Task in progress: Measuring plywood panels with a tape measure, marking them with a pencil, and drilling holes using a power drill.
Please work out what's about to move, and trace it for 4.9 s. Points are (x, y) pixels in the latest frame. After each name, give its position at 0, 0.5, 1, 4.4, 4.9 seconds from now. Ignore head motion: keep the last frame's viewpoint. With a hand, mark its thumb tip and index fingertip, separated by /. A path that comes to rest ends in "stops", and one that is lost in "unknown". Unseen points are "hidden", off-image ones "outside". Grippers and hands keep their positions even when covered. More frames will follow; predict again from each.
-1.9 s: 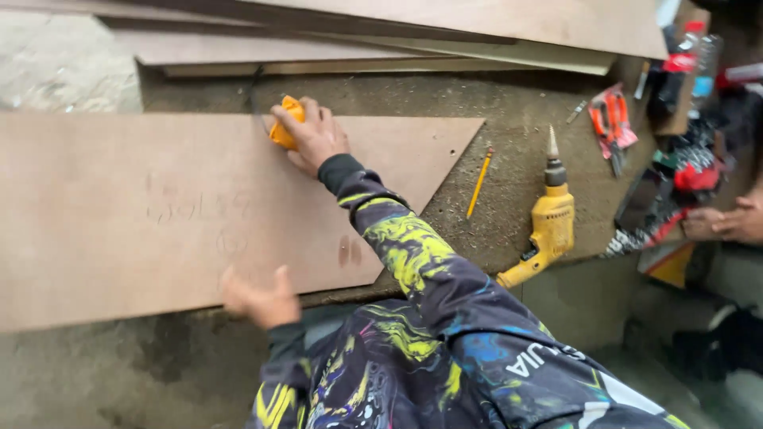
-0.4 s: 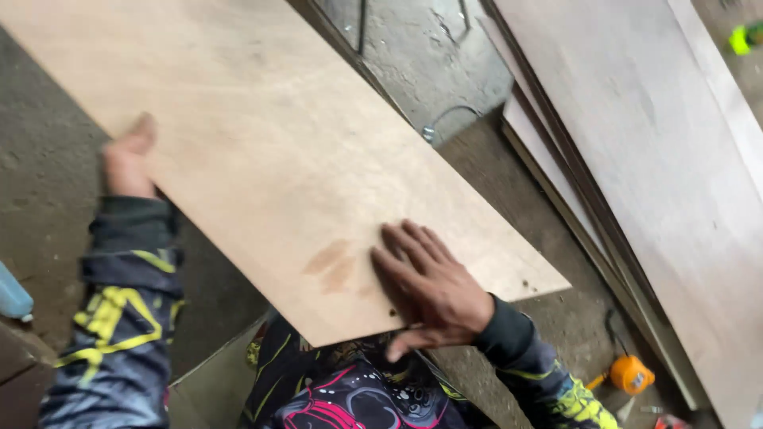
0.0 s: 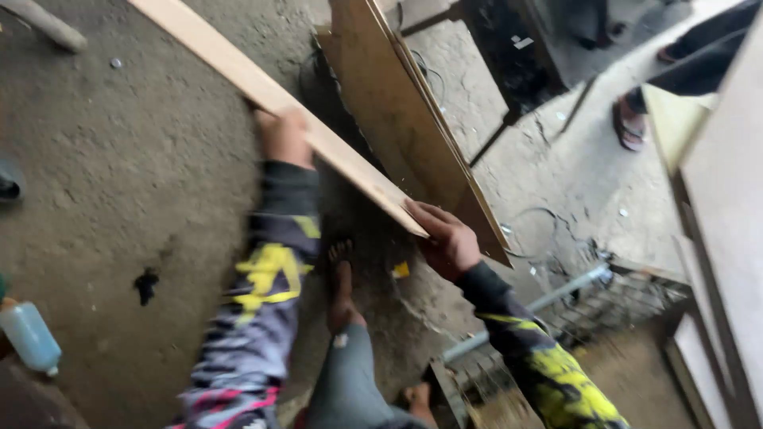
pinkish-brown plywood panel: (268, 98) (411, 76) (425, 88) hidden hidden
pale plywood panel with oval grain patch: (399, 125) (399, 125) (388, 116) hidden (594, 422)
left hand: (297, 122)/(287, 114) (377, 157)/(377, 146) (274, 288)/(266, 288) unknown
right hand: (414, 247)/(409, 207) (441, 156)/(447, 150) (450, 156)/(467, 139) outside outside

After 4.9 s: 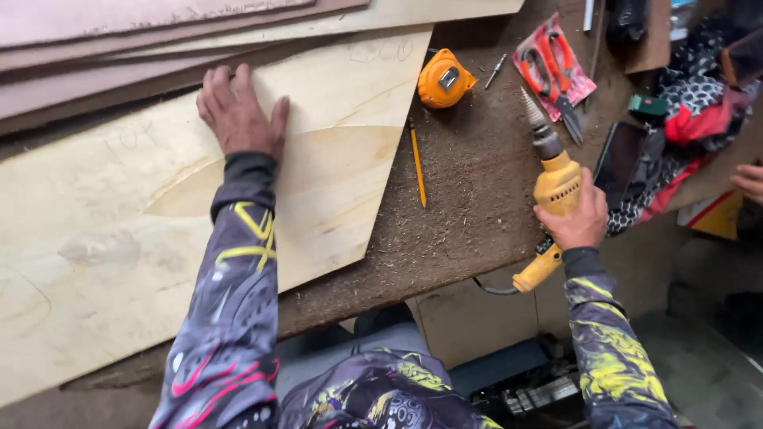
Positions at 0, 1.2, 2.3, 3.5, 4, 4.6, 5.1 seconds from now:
pale plywood panel with oval grain patch: (137, 220) (163, 253) (334, 228) stops
orange tape measure: (445, 80) (445, 80) (491, 197) (465, 233) (450, 213) (444, 211) (444, 212)
yellow pencil: (417, 163) (417, 163) (538, 159) (518, 31) (461, 34) (490, 62) (473, 54)
yellow power drill: (558, 185) (581, 193) stops
left hand: (281, 102)/(239, 70) (395, 209)/(371, 141) (491, 238)/(486, 168) (472, 191)/(464, 181) (432, 156)/(428, 186) (425, 162)/(419, 181) (424, 163)/(418, 182)
right hand: (535, 210)/(582, 169) (419, 219)/(433, 206) (531, 203)/(542, 149) (510, 85)/(506, 76) (471, 56)/(471, 52) (456, 109)/(460, 103) (450, 106)/(455, 99)

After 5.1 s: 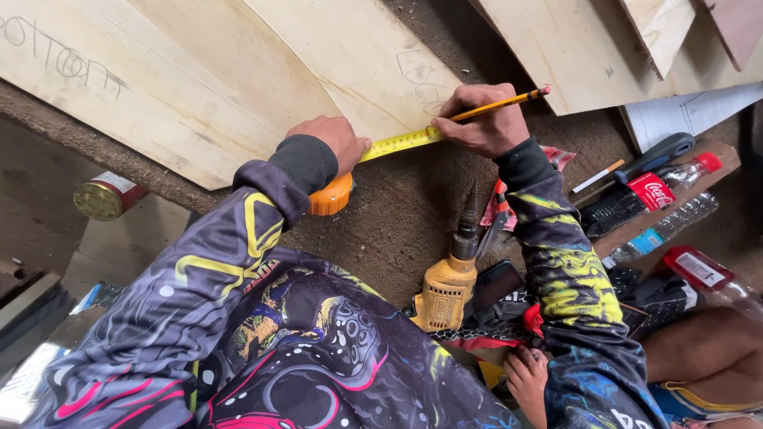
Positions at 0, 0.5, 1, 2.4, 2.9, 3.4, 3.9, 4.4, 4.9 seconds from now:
orange tape measure: (330, 195) (331, 194) (256, 257) (167, 263) (191, 252) (185, 251) (180, 254) (174, 257) (117, 240)
yellow pencil: (497, 105) (496, 107) (448, 122) (330, 186) (353, 167) (367, 153) (338, 157) (336, 162) (393, 189)
left hand: (363, 139)/(344, 148) (363, 139)/(344, 149) (299, 200)/(307, 203) (200, 203)/(203, 219) (208, 192)/(208, 210) (206, 194)/(207, 214) (204, 195)/(203, 216) (202, 194)/(200, 217) (188, 193)/(176, 202)
right hand: (434, 121)/(443, 121) (434, 121)/(442, 122) (375, 138)/(382, 133) (295, 172)/(300, 171) (311, 148)/(307, 115) (314, 167)/(317, 148) (290, 172)/(293, 165) (287, 169)/(289, 166) (348, 165)/(357, 168)

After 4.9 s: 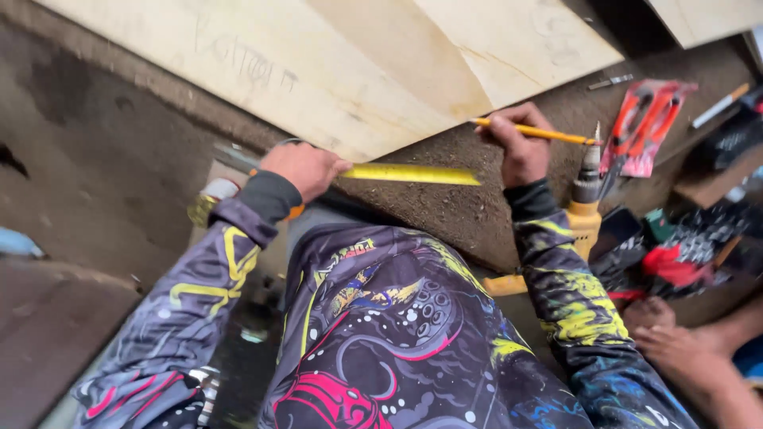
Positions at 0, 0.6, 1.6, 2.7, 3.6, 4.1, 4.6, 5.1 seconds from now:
orange tape measure: (293, 210) outside outside outside outside outside outside outside
yellow pencil: (533, 131) (421, 192) (422, 180) (546, 160) (570, 108) (569, 109) (583, 131) (511, 168)
left hand: (349, 161)/(330, 175) (339, 22)/outside (355, 11)/outside outside outside outside outside outside
right hand: (491, 114)/(494, 118) (418, 157)/(416, 161) (415, 139)/(413, 144) (556, 118)/(550, 124) (579, 54)/(575, 64) (570, 56)/(567, 66) (588, 78)/(577, 86) (481, 174)/(510, 176)

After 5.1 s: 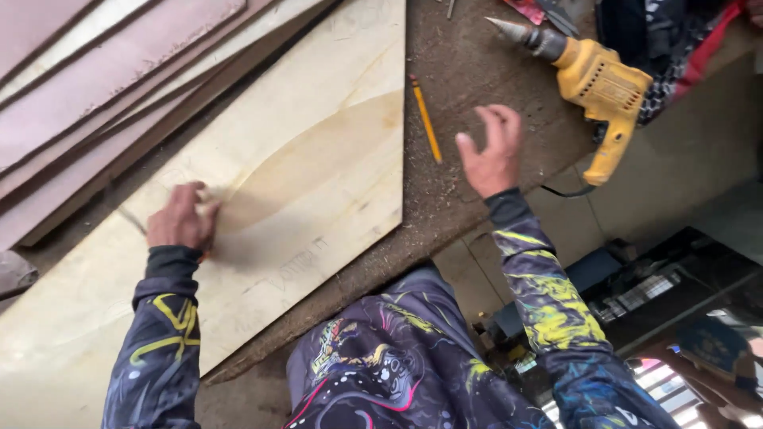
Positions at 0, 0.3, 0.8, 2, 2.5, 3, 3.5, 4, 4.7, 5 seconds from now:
pale plywood panel with oval grain patch: (209, 262) (209, 262) (209, 262) (270, 220) (274, 206) stops
yellow power drill: (601, 81) (600, 83) (603, 76) (605, 42) (563, 61) (562, 67) (495, 53) (516, 68) (531, 74) (515, 61)
left hand: (226, 202)/(203, 185) (304, 137)/(274, 104) (379, 104)/(354, 82) (423, 68)/(372, 34) (419, 64)/(371, 32) (409, 74)/(370, 32) (393, 81)/(369, 35) (374, 65)/(366, 29) (370, 64)/(366, 31) (376, 66)/(371, 32)
right hand: (466, 136)/(481, 112) (612, 132)/(647, 126) (636, 120)/(611, 117) (669, 97)/outside (632, 91)/outside (636, 97)/(590, 2) (543, 53)/outside (572, 53)/(499, 2) (584, 59)/(506, 21) (626, 36)/(508, 8)

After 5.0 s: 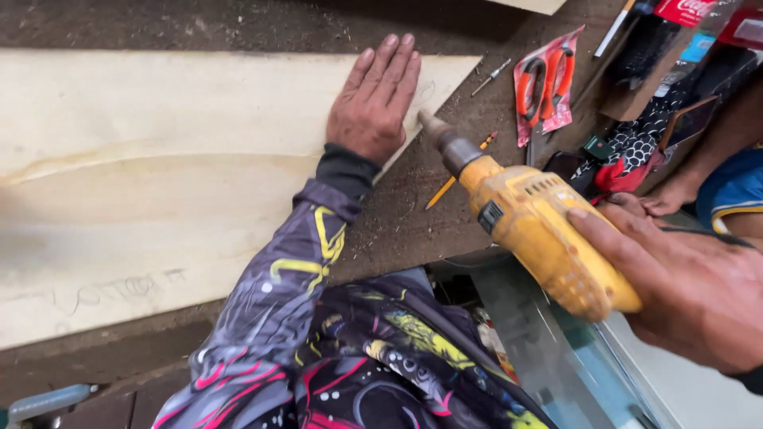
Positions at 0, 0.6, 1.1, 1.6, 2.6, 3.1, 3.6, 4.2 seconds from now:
yellow power drill: (539, 230) (633, 312) (438, 390) (413, 381) (397, 382) (381, 375) (380, 375) (388, 356)
left hand: (393, 92)/(417, 56) (325, 257)/(320, 193) (311, 267)/(286, 208) (315, 238)/(306, 178) (318, 236)/(301, 181) (286, 233)/(299, 175) (281, 219)/(294, 173) (276, 208)/(293, 169)
right hand: (637, 305)/(590, 216) (646, 403)/(661, 342) outside/(485, 397) outside/(456, 387) outside/(432, 371) outside/(416, 368) outside/(414, 359) outside/(417, 344)

